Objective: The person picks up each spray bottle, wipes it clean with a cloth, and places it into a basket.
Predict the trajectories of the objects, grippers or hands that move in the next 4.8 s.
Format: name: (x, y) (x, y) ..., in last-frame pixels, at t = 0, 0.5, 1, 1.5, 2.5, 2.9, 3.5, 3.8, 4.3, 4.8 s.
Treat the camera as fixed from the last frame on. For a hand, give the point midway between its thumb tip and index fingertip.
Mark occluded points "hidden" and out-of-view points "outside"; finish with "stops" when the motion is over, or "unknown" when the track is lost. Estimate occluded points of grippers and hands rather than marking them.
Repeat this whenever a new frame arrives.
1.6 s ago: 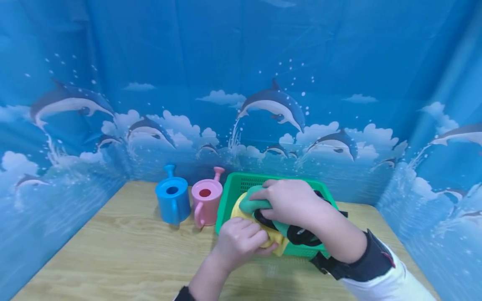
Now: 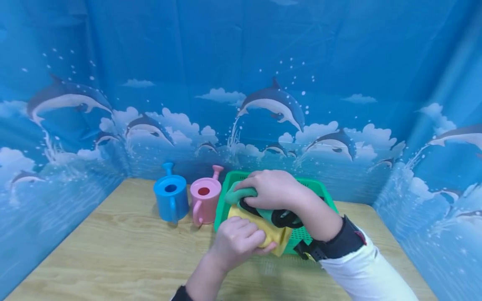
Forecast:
green cloth with black trim: (262, 210) (274, 210) (296, 213) (287, 210) (273, 202) (282, 205) (295, 207) (282, 203) (268, 199) (282, 202)
left hand: (264, 242) (263, 242) (260, 240) (260, 242) (261, 244) (255, 241) (254, 241) (259, 244) (260, 246) (254, 241)
right hand: (239, 197) (248, 199) (268, 201) (258, 198) (245, 191) (256, 193) (264, 194) (255, 192) (244, 188) (254, 190)

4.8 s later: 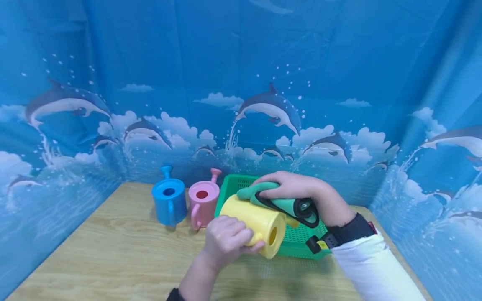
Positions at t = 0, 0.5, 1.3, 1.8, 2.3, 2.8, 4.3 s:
green cloth with black trim: (279, 204) (297, 207) (273, 202) (272, 201) (290, 205) (289, 206) (301, 215)
right hand: (253, 193) (268, 193) (248, 191) (248, 191) (265, 191) (264, 193) (271, 207)

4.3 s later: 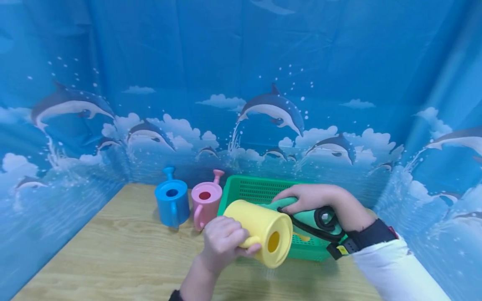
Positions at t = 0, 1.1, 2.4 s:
yellow watering can: (258, 230) (261, 233) (243, 217)
green cloth with black trim: (304, 217) (279, 209) (310, 194)
left hand: (250, 242) (258, 250) (239, 227)
right hand: (273, 208) (255, 197) (311, 167)

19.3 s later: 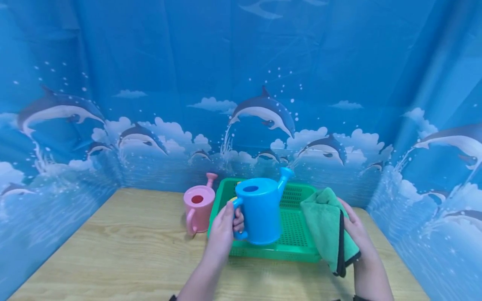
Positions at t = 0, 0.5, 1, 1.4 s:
green cloth with black trim: hidden hidden (314, 223) (291, 222)
left hand: (234, 206) (236, 207) (240, 210) (243, 212)

